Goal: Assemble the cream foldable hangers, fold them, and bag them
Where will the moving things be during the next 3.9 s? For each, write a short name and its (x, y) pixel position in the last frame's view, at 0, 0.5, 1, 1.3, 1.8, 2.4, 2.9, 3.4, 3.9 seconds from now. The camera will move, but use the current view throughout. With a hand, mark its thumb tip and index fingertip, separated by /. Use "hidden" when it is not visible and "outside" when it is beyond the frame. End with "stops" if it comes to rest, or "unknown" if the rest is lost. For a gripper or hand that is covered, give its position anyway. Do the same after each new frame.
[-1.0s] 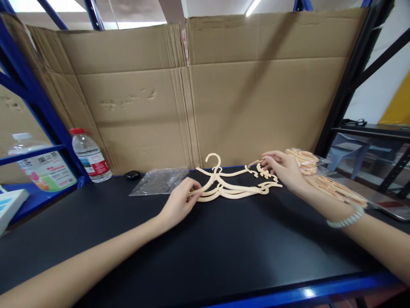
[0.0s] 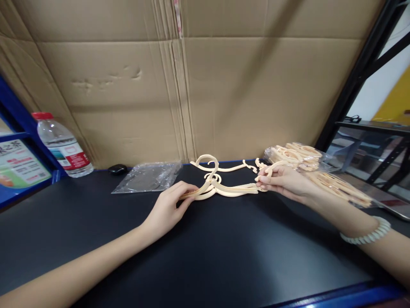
cream foldable hanger: (214, 183) (214, 186) (217, 189) (217, 186) (206, 171) (217, 195) stops
cream hanger end piece: (266, 172) (264, 174) (262, 177) (264, 174) (267, 165) (267, 185) (270, 198) (267, 191) (266, 191)
left hand: (194, 195)/(199, 193) (195, 197)/(199, 194) (195, 198)/(200, 197) (195, 198)/(199, 196) (192, 193)/(197, 188) (192, 205)/(199, 202) stops
right hand: (259, 179)/(262, 178) (259, 187)/(262, 185) (257, 193)/(261, 189) (255, 192)/(262, 187) (260, 169)/(255, 172) (267, 180)/(266, 177) (264, 196)/(263, 193) (261, 185)/(264, 188) (259, 181)/(262, 185)

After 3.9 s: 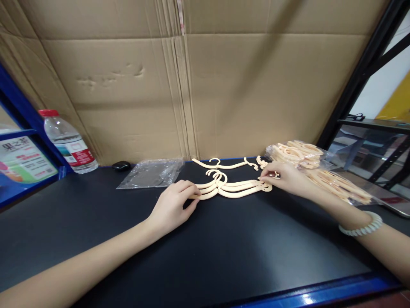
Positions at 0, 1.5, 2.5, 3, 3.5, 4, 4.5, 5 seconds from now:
cream foldable hanger: (217, 166) (217, 166) (217, 166) (217, 166) (215, 167) (221, 146) (211, 168) (211, 173)
left hand: (195, 198)/(200, 198) (194, 199)/(199, 201) (188, 192)/(195, 190) (187, 192)/(194, 191) (186, 193)/(194, 191) (183, 184)/(187, 171) (192, 187)/(199, 185) (192, 189)/(199, 188)
right hand: (259, 177)/(263, 182) (261, 190)/(265, 190) (263, 162)/(258, 165) (248, 154)/(244, 157) (236, 163)/(237, 161) (252, 157)/(253, 157) (254, 156)/(249, 160) (243, 159)/(248, 162)

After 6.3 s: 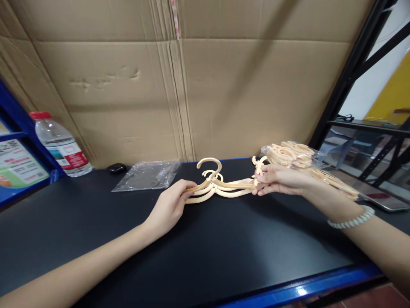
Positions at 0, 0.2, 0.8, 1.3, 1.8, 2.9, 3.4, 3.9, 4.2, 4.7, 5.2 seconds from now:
cream foldable hanger: (215, 192) (215, 192) (215, 192) (215, 192) (215, 192) (218, 190) (220, 184) stops
cream foldable hanger: (213, 180) (214, 180) (206, 168) (216, 186) (220, 202) (218, 194) (220, 187) stops
cream foldable hanger: (214, 187) (214, 187) (214, 187) (214, 187) (214, 187) (216, 186) (218, 180) stops
cream hanger end piece: (259, 168) (259, 167) (262, 158) (265, 180) (269, 189) (264, 191) (263, 182) (271, 185) stops
left hand: (190, 191)/(197, 190) (190, 190)/(197, 190) (193, 192)/(196, 186) (188, 203)/(191, 202) (191, 210)/(193, 211) (191, 201)/(191, 204) (190, 201)/(198, 198) (192, 202)/(200, 201) (198, 215)/(201, 223) (194, 223)/(193, 232) (195, 225)/(194, 233)
right hand: (255, 181)/(259, 179) (252, 181)/(258, 178) (248, 170)/(256, 168) (271, 175)/(270, 173) (272, 186)/(275, 185) (253, 203)/(241, 183) (252, 191)/(242, 179) (265, 157)/(262, 157) (271, 161)/(268, 164) (280, 168)/(274, 170) (277, 173)/(273, 173)

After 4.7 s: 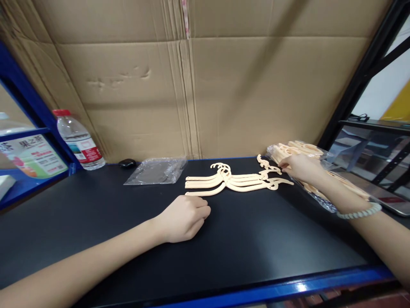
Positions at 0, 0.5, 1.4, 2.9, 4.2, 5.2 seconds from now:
cream foldable hanger: (225, 185) (225, 185) (225, 185) (226, 177) (242, 173) (241, 182)
cream hanger end piece: (274, 169) (274, 169) (272, 162) (167, 181) (177, 176) (177, 178)
left hand: (200, 217)/(198, 225) (201, 219)/(199, 226) (201, 218)/(200, 226) (196, 180)/(189, 187) (193, 182)/(189, 185) (195, 193)/(185, 189)
right hand: (286, 167)/(280, 170) (283, 172)/(278, 172) (280, 162)/(279, 167) (233, 179)/(231, 169) (250, 179)/(247, 176) (250, 182)/(246, 184)

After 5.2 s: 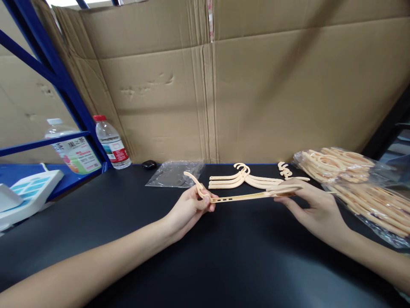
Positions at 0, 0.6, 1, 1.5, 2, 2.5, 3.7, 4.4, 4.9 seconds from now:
cream foldable hanger: (269, 194) (269, 189) (269, 173) (254, 191) (252, 197) stops
cream hanger end piece: hidden (337, 201) (347, 215) (346, 215) (339, 207) (329, 206) stops
cream hanger end piece: (197, 183) (192, 187) (191, 193) (191, 216) (191, 213) (188, 209) stops
cream hanger end piece: hidden hidden hidden (285, 170) (285, 170) (289, 167) (291, 158) (217, 204) (216, 198)
left hand: (216, 201)/(205, 196) (217, 197)/(207, 198) (220, 194)/(214, 195) (251, 278)/(271, 248) (243, 260)/(253, 223) (239, 256)/(258, 236) (241, 261)/(261, 254) (237, 212)/(231, 216) (232, 208)/(225, 213)
right hand: (280, 195)/(275, 197) (279, 198)/(275, 195) (280, 189)/(277, 182) (272, 203)/(269, 204) (270, 205)/(269, 208) (285, 171)/(282, 175) (289, 163)/(291, 164) (238, 198)/(240, 198) (259, 185)/(261, 186)

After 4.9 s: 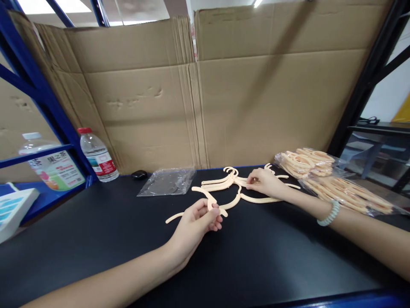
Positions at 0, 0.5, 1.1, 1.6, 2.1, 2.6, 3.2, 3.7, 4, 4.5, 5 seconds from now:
cream foldable hanger: (235, 181) (249, 157) (257, 178) (260, 181) (255, 190) (254, 174) (246, 200) (240, 195) stops
cream hanger end piece: (290, 186) hidden hidden hidden hidden hidden (320, 204) (309, 200) stops
cream hanger end piece: (209, 199) (186, 181) (187, 181) (191, 183) (185, 188) (179, 195) (193, 218) (182, 220) (182, 215) stops
left hand: (223, 207)/(218, 213) (205, 189)/(198, 195) (204, 190)/(201, 194) (207, 193)/(204, 198) (205, 200)/(195, 200) (205, 194)/(199, 195) (250, 284)/(257, 249) (232, 256)/(234, 219) (232, 252)/(235, 219) (238, 269)/(261, 249) (238, 269)/(260, 251)
right hand: (247, 185)/(249, 187) (255, 172)/(254, 166) (266, 183)/(261, 180) (271, 182)/(266, 182) (269, 190)/(261, 190) (267, 189)/(261, 183) (265, 207)/(265, 211) (258, 203)/(255, 204) (259, 199)/(255, 200) (260, 212)/(260, 218) (260, 214)/(259, 219)

